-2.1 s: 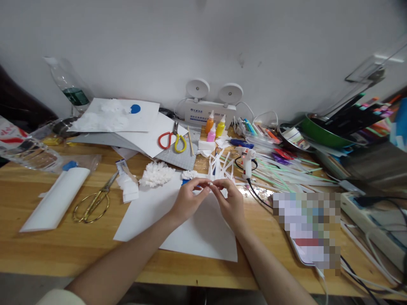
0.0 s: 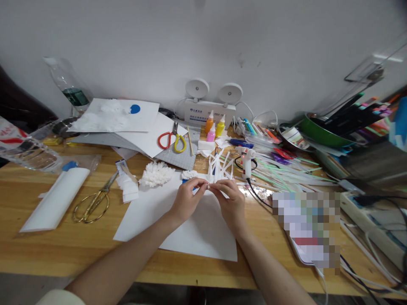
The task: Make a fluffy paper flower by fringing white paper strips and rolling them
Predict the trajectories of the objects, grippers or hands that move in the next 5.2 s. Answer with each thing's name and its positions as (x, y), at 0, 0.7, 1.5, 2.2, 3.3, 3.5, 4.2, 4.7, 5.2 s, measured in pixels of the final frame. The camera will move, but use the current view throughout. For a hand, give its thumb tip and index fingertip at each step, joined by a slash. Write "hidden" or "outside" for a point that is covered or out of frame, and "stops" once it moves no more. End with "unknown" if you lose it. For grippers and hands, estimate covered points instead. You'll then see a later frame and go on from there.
white hot glue gun: (247, 162) (247, 162) (247, 162) (247, 162) (247, 162) (247, 162) (257, 146) (239, 175) (239, 178)
left hand: (207, 184)/(210, 185) (213, 190)/(213, 189) (212, 188)/(215, 191) (210, 192)/(210, 191) (211, 189)/(211, 187) (209, 187)/(210, 186) (203, 183)/(204, 184) (211, 191)/(212, 191) (214, 191)/(215, 190)
right hand: (213, 187)/(209, 187) (212, 188)/(213, 187) (213, 190)/(209, 185) (214, 190)/(211, 189) (215, 189)/(213, 188) (232, 181)/(231, 180) (249, 155)/(252, 153) (220, 190)/(221, 185) (217, 189)/(219, 188)

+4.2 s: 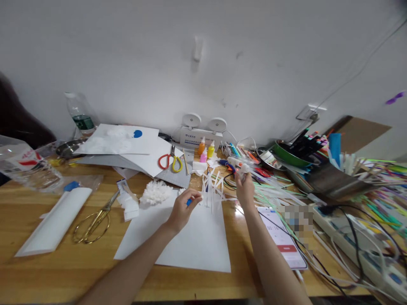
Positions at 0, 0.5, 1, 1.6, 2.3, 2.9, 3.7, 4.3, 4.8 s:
small rolled white paper strip: (202, 196) (210, 203) (210, 202) (201, 192) stops
white hot glue gun: (242, 167) (229, 190) (229, 192) (237, 190) (230, 203) (231, 204) (231, 203) (231, 204) (237, 191)
left hand: (201, 198)/(202, 199) (207, 204)/(208, 204) (210, 204)/(210, 204) (199, 194)/(199, 192) stops
right hand: (236, 174)/(239, 172) (215, 203)/(215, 199) (213, 203)/(214, 202) (227, 196)/(226, 199) (223, 212)/(226, 219) (223, 212)/(223, 218) (224, 212)/(228, 220) (223, 214)/(223, 218) unknown

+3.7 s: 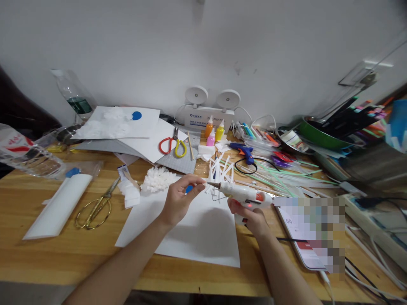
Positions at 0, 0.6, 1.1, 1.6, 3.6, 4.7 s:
small rolled white paper strip: (205, 180) (205, 181) (205, 181) (197, 176) (192, 180) (195, 179)
white hot glue gun: (242, 194) (242, 195) (249, 179) (256, 167) stops
left hand: (204, 186)/(205, 184) (203, 184)/(204, 183) (203, 185)/(204, 183) (194, 179)/(196, 176) (188, 186)/(189, 188) (195, 184)/(191, 185)

